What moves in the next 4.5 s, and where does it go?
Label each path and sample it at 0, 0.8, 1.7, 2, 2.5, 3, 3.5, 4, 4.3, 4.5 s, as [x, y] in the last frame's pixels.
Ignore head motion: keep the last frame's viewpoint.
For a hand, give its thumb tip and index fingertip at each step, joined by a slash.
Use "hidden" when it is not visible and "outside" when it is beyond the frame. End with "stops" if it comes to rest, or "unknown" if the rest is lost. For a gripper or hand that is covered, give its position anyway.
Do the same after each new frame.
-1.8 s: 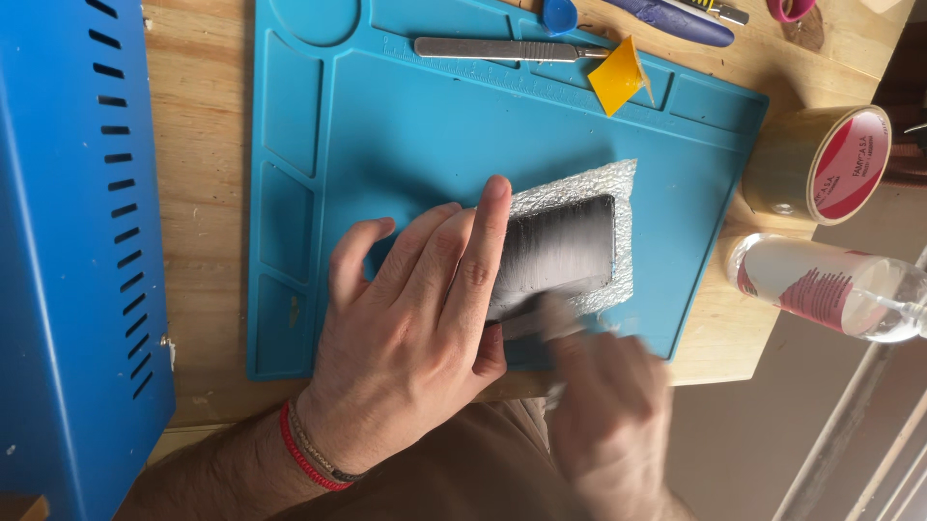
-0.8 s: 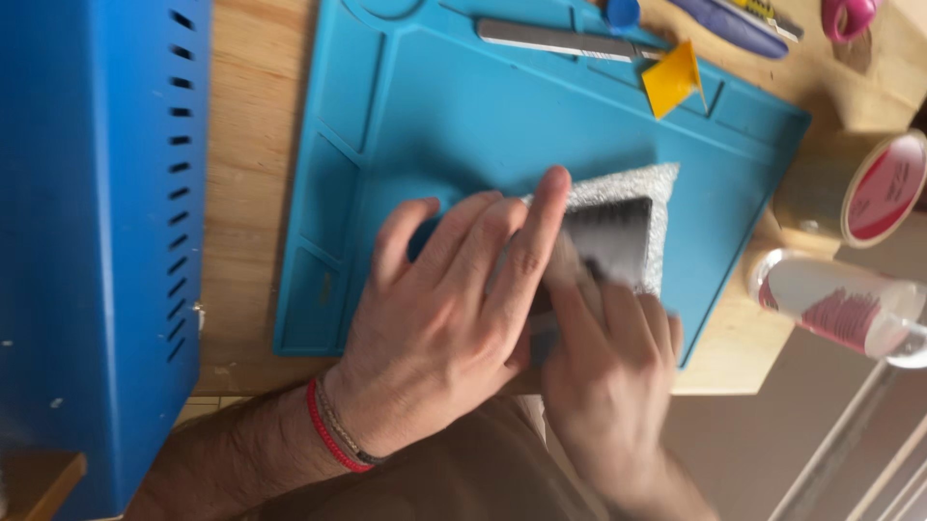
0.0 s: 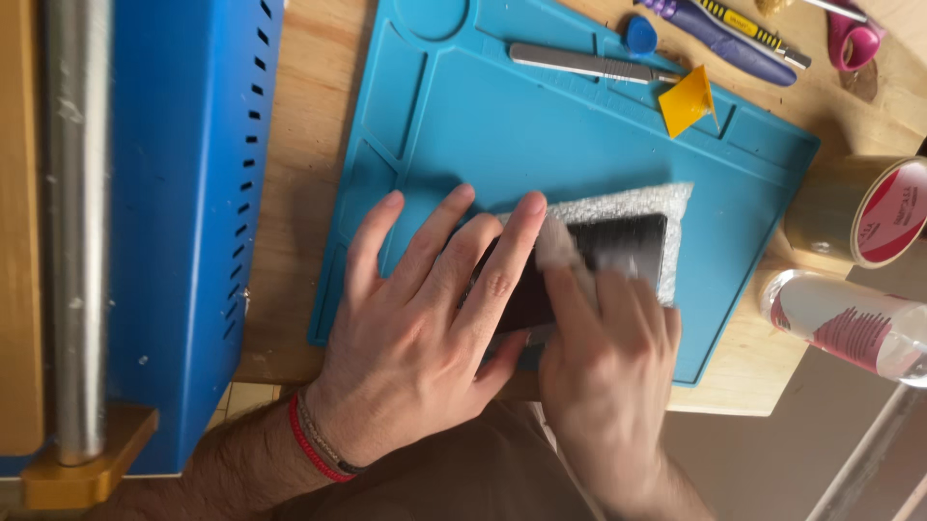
black phone screen panel: [568, 272] [562, 272] [567, 272] [573, 274] [566, 275] [567, 273] [560, 267] [576, 276] [581, 278] [588, 285]
grey-white cleaning cloth: [561, 253] [562, 351] [568, 357] [549, 253] [556, 350] [531, 284] [541, 293] [665, 347] [676, 346] [672, 346]
left hand: [516, 322]/[532, 204] [508, 317]/[526, 204] [492, 324]/[514, 202] [475, 318]/[501, 184] [472, 318]/[490, 176] [473, 306]/[490, 175] [473, 265]/[519, 203] [492, 334]/[524, 227] [511, 343]/[481, 240] [514, 362]/[466, 245]
right hand: [583, 322]/[546, 259] [593, 386]/[548, 332] [607, 409]/[555, 364] [573, 324]/[532, 243] [589, 361]/[540, 315] [559, 332]/[518, 278] [575, 356]/[525, 298] [671, 367]/[683, 346] [689, 357]/[686, 350] [694, 344]/[691, 336]

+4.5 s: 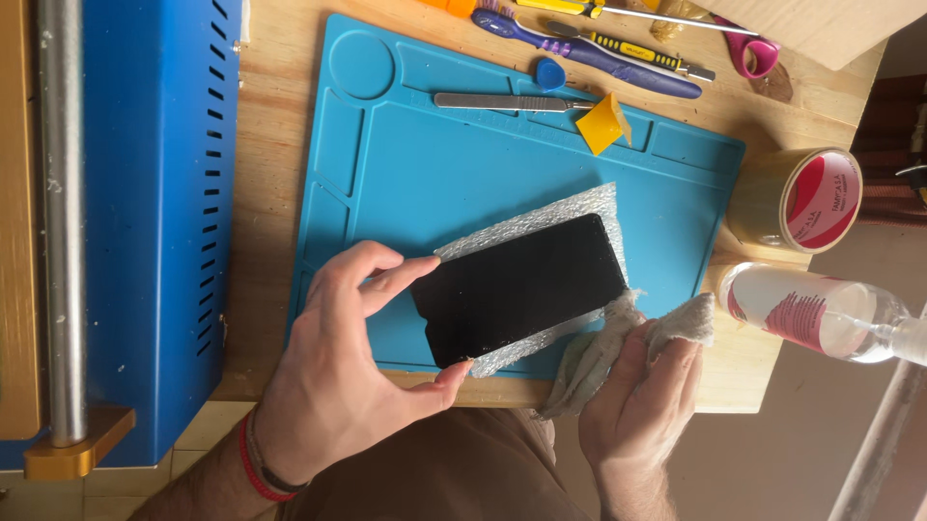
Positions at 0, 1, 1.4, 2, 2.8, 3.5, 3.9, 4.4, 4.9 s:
black phone screen panel: [519, 289] [514, 345] [561, 268] [544, 260] [539, 262] [532, 269] [531, 266] stops
grey-white cleaning cloth: [626, 344] [723, 441] [538, 342] [522, 278] [516, 262] [514, 325] [512, 318] [503, 298] [501, 289]
left hand: [465, 366]/[401, 262] [466, 430]/[432, 327] [512, 354]/[496, 249] [497, 322]/[454, 227] [491, 324]/[457, 225] [482, 319]/[454, 231] [468, 309]/[453, 229] [465, 304]/[453, 225] [476, 310]/[455, 225]
right hand: [644, 340]/[643, 333] [747, 453]/[757, 398] [591, 385]/[531, 326] [564, 331]/[514, 279] [559, 322]/[499, 256] [548, 359]/[494, 307] [544, 355]/[512, 358] [529, 337]/[484, 297] [518, 330]/[480, 292]

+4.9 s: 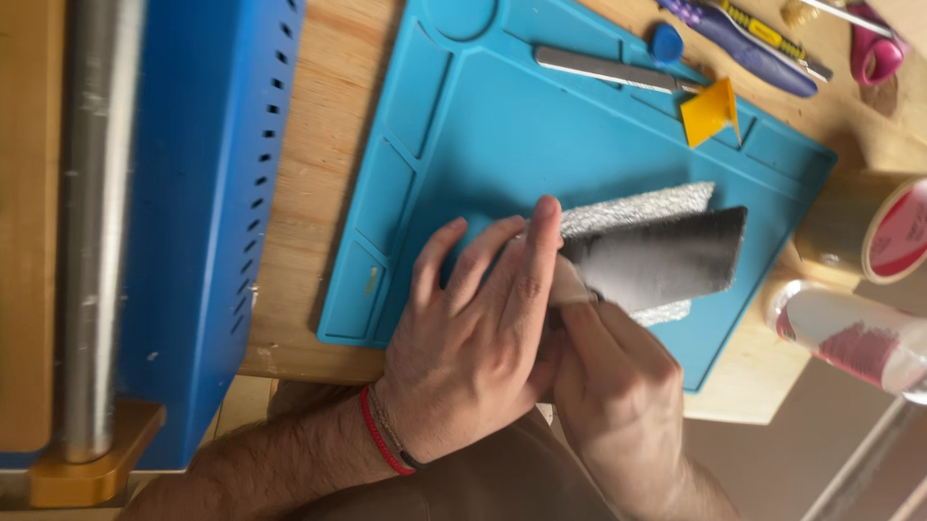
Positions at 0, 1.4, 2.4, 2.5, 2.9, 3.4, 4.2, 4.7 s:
grey-white cleaning cloth: [568, 287] [591, 326] [565, 350] [568, 355] [581, 356] [582, 355] [577, 353] [568, 315]
left hand: [549, 311]/[554, 215] [550, 333]/[582, 243] [545, 340]/[571, 231] [542, 340]/[574, 232] [548, 329]/[572, 232] [548, 331]/[571, 227] [550, 335]/[570, 224] [538, 348]/[563, 214]
right hand: [580, 333]/[544, 288] [627, 376]/[582, 339] [601, 382]/[561, 374] [611, 387]/[561, 361] [637, 393]/[581, 337] [636, 374]/[617, 403] [607, 378]/[578, 344] [599, 375]/[558, 314]

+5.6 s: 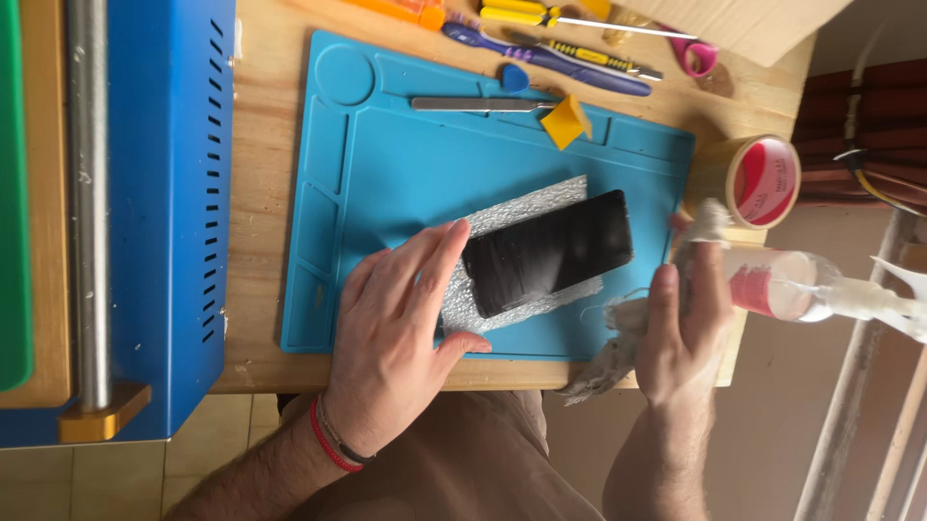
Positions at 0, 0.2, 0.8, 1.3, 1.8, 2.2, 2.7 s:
black phone screen panel: [547, 253] [549, 250] [514, 251] stops
grey-white cleaning cloth: [637, 318] [626, 325] [751, 498] [771, 428] [683, 406] [617, 406] outside
left hand: [495, 341]/[459, 231] [480, 321]/[473, 236] [624, 496]/[632, 500] outside/[704, 494] outside/[671, 473] [594, 376]/[615, 381] [513, 458]/[519, 423]
right hand: [674, 268]/[678, 220] [669, 270]/[644, 232] [914, 463]/[863, 486] [809, 397]/[804, 386] [728, 443]/[660, 377] [615, 448]/[648, 382] [842, 257]/[921, 262]

